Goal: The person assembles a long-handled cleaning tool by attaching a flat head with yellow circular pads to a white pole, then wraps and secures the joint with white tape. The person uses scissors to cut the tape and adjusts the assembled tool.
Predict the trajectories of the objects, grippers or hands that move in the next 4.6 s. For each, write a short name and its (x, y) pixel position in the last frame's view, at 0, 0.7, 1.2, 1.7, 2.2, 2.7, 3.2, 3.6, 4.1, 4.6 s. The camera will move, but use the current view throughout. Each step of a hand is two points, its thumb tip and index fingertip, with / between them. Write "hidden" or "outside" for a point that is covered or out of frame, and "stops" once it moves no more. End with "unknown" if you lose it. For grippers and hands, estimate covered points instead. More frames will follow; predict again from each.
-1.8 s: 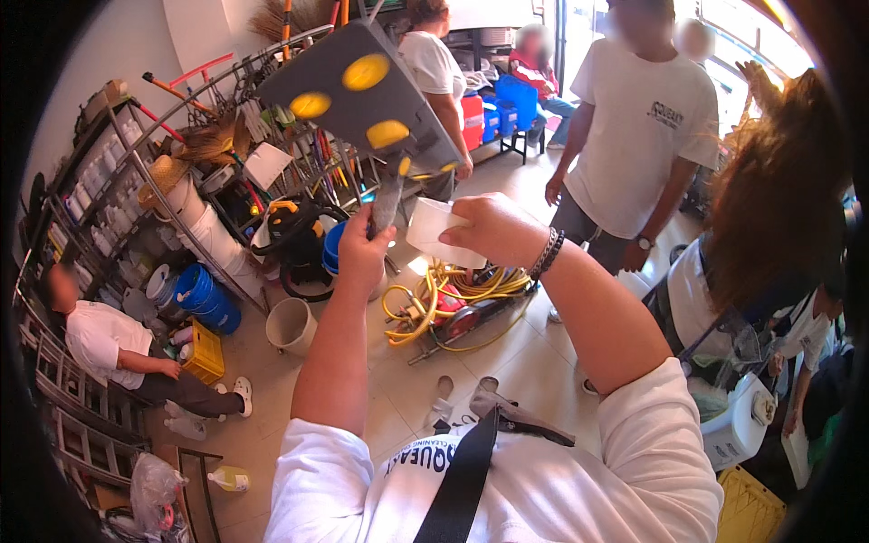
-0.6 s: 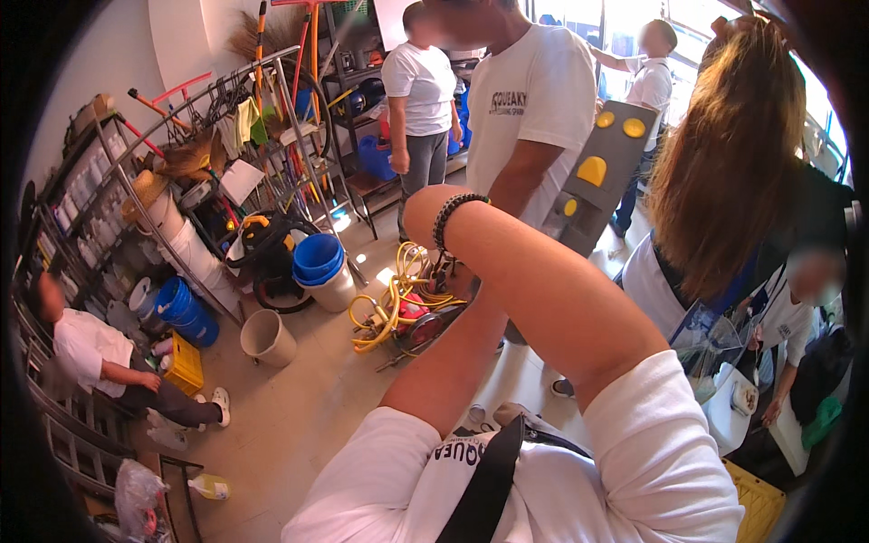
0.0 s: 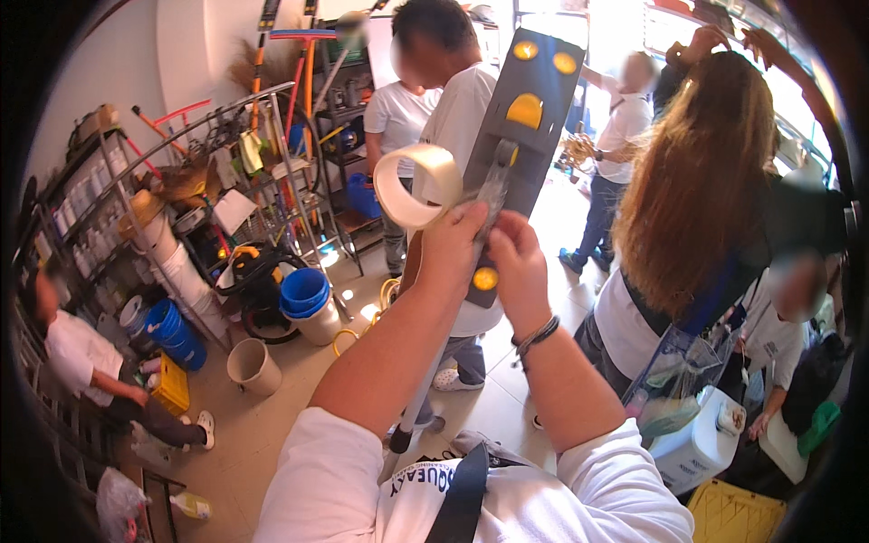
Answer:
flat mop with gray and yellow head and silver pole: (492, 197) (346, 185) (222, 184) (139, 185) (132, 213) (73, 251) (83, 281) (99, 282) (83, 296) hidden
roll of clear packing tape: (417, 185) (267, 165) (142, 249) (114, 205) (137, 249) (106, 262) (93, 288) (92, 316) (82, 394) hidden
left hand: (479, 204)/(491, 210) (321, 185)/(339, 180) (146, 255)/(107, 213) (106, 220)/(108, 187) (120, 245)/(124, 216) (76, 256)/(82, 241) (80, 273)/(88, 261) (91, 263)/(102, 250) (80, 259)/(82, 275) (37, 344)/(38, 357)
right hand: (494, 235)/(500, 219) (333, 156)/(350, 169) (195, 159)/(217, 160) (117, 162)/(132, 166) (115, 210)/(141, 217) (69, 250)/(93, 234) (87, 301)/(100, 273) (96, 345)/(102, 322) (113, 469)/(111, 463) unknown

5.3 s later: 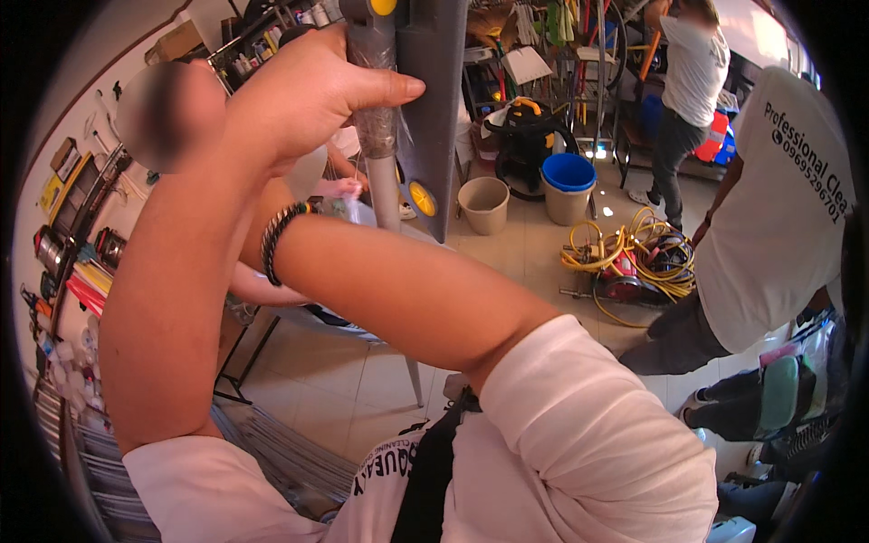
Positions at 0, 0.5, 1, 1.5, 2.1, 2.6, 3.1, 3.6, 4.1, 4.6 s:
flat mop with gray and yellow head and silver pole: (376, 115) (244, 62) (253, 5) (220, 111) (322, 151) (355, 173) (327, 189) (350, 187) (356, 178) (363, 200)
roll of clear packing tape: (301, 170) (258, 237) (313, 245) (261, 252) (299, 318) (323, 298) (318, 267) (370, 256) (406, 219) (427, 207)
left hand: (417, 85)/(404, 68) (268, 3)/(261, 11) outside (214, 154)/(228, 147) (285, 211)/(297, 224) (339, 227)/(343, 227) (334, 215)/(343, 203) (366, 202)/(370, 189) (384, 175)/(375, 170) (357, 173)/(367, 176)
right hand: (221, 232)/(212, 210) (284, 292)/(232, 231) (269, 87)/(269, 95) (252, 167)/(269, 164) (358, 200)/(383, 199) (400, 221)/(412, 240) (381, 221)/(384, 271) (407, 218)/(397, 274) (411, 209)/(406, 259) (421, 216)/(401, 267)

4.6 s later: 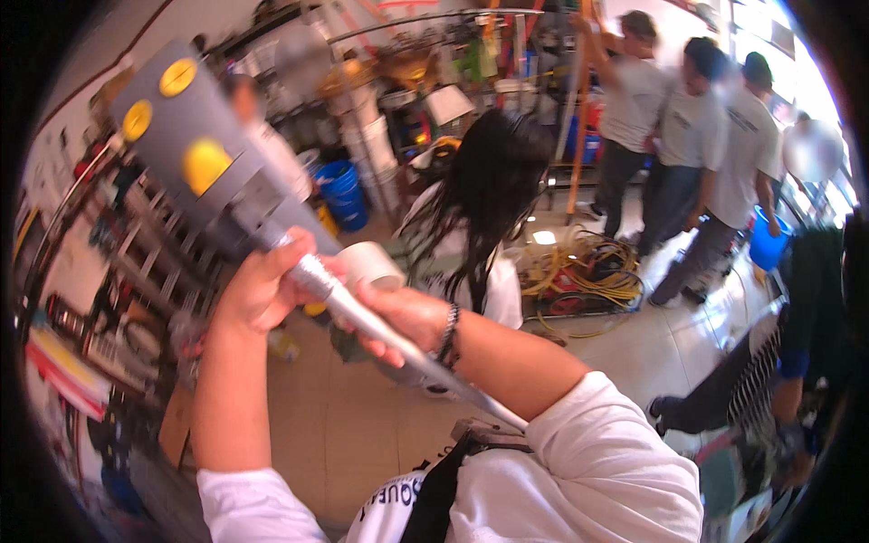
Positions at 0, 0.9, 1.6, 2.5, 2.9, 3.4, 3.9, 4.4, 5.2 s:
flat mop with gray and yellow head and silver pole: (307, 269) (333, 298) (479, 197) (521, 201) (490, 221) (364, 270) (376, 304) (397, 338) (441, 341)
roll of clear packing tape: (368, 269) (400, 262) (435, 282) (474, 229) (471, 205) (383, 344) (386, 348) (429, 388) (507, 290)
left hand: (299, 245)/(309, 245) (326, 268)/(345, 270) (485, 144)/(479, 189) (535, 153)/(517, 193) (491, 178)/(492, 201) (364, 243)/(364, 260) (375, 277)/(380, 292) (405, 323)/(407, 330) (439, 321)/(440, 325)
right hand: (363, 279)/(350, 329) (371, 301)/(367, 274) (413, 316)/(394, 286) (471, 236)/(466, 222) (460, 238)/(457, 216) (392, 383)/(394, 364) (379, 300)/(366, 308) (414, 353)/(399, 360) (483, 299)/(476, 283)

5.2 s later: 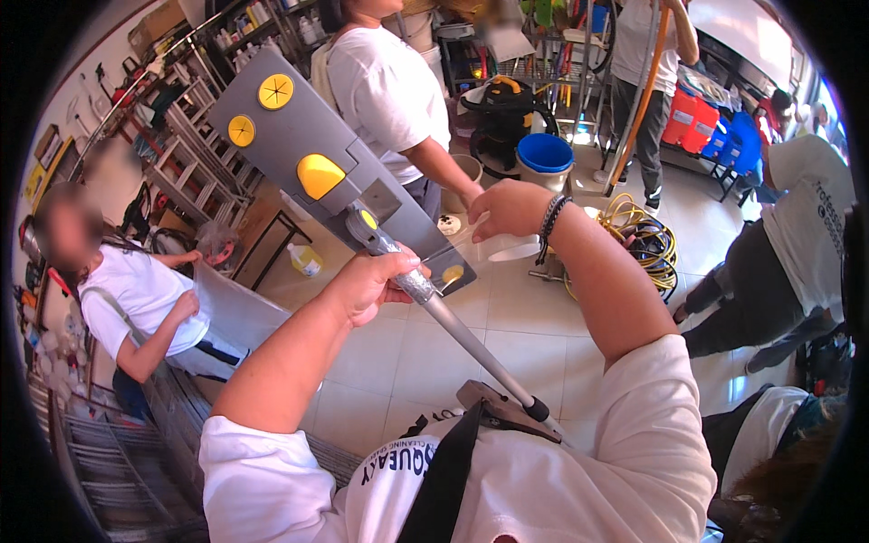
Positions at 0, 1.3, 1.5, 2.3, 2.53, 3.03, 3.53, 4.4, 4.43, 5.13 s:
flat mop with gray and yellow head and silver pole: (411, 280) (453, 220) (458, 219) (444, 222) (436, 237) (433, 248) (435, 246) (453, 251) stops
roll of clear packing tape: (509, 239) (442, 288) (434, 289) (397, 300) (442, 294) (413, 311) (427, 317) (405, 319) stops
left hand: (411, 257)/(416, 261) (467, 188)/(463, 204) (470, 188)/(464, 204) (454, 196)/(455, 215) (442, 207)/(442, 226) (441, 212)/(445, 230) (446, 219)/(448, 231) (464, 221)/(466, 232) (465, 221)/(467, 232) (459, 215)/(459, 228)
right hand: (478, 243)/(477, 223) (396, 317)/(415, 303) (396, 305)/(408, 300) (391, 344)/(396, 333) (501, 249)/(499, 246) (442, 310)/(436, 293) (442, 299)/(441, 292) (428, 325)/(418, 287) (429, 324)/(415, 292) (413, 311)/(406, 280)

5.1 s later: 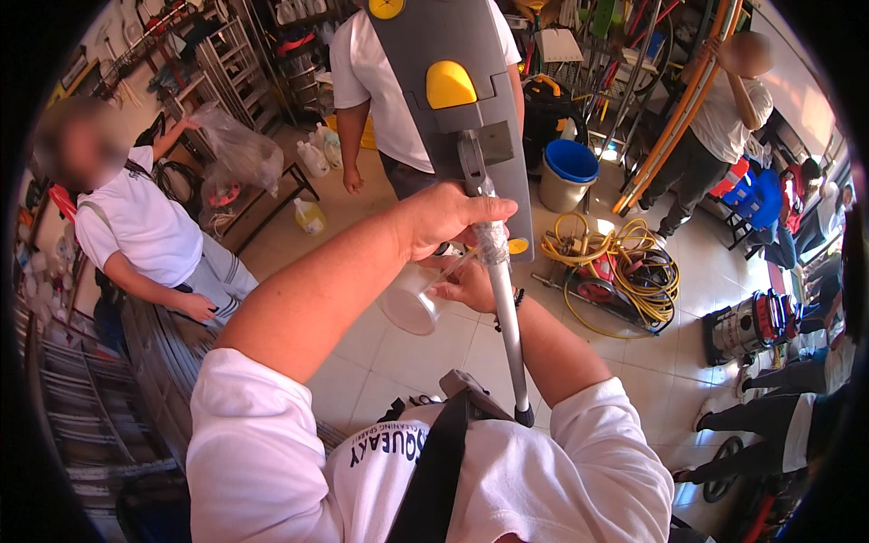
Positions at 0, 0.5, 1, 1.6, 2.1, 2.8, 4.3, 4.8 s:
flat mop with gray and yellow head and silver pole: (490, 238) (477, 240) (476, 243) (454, 232) (499, 232) (515, 177) (482, 248) (556, 229)
roll of clear packing tape: (411, 300) (420, 284) (481, 244) (538, 229) (591, 216) (535, 231) (454, 283) (514, 274)
left hand: (512, 204)/(503, 216) (499, 212)/(491, 223) (494, 212)/(489, 216) (470, 206)/(466, 197) (511, 194)/(506, 203) (540, 182)/(537, 206) (498, 221)/(493, 236) (542, 247)/(549, 236)
right hand: (428, 293)/(426, 259) (428, 274)/(432, 249) (470, 251)/(468, 236) (490, 262)/(485, 252) (560, 245)/(560, 206) (503, 268)/(489, 249) (500, 325)/(504, 316) (547, 269)/(547, 269)

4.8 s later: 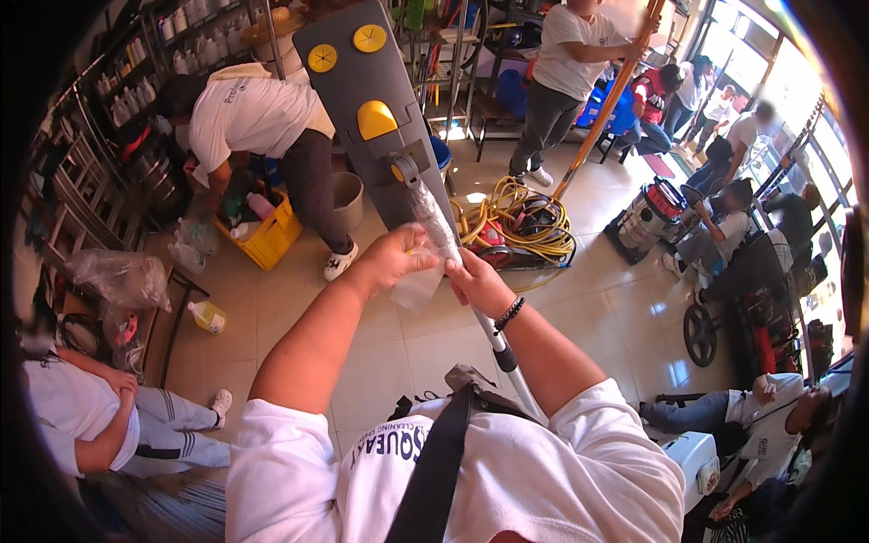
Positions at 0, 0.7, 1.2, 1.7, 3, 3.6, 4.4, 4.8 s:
flat mop with gray and yellow head and silver pole: (434, 227) (483, 199) (448, 157) (436, 133) (484, 131) (498, 124) (485, 121) (495, 127)
roll of clear packing tape: (417, 284) (444, 255) (427, 201) (422, 164) (516, 143) (495, 158) (450, 161) (466, 158)
left hand: (430, 249)/(431, 236) (472, 230)/(464, 226) (445, 175)/(444, 164) (431, 149)/(429, 140) (494, 119)/(489, 125) (510, 110)/(502, 121) (481, 135)/(490, 105) (489, 139)/(505, 109)
right hand: (444, 265)/(443, 265) (496, 233)/(495, 246) (452, 191)/(451, 196) (434, 163)/(439, 174) (525, 141)/(506, 142) (470, 180)/(475, 154) (443, 169)/(441, 148) (492, 190)/(492, 181)

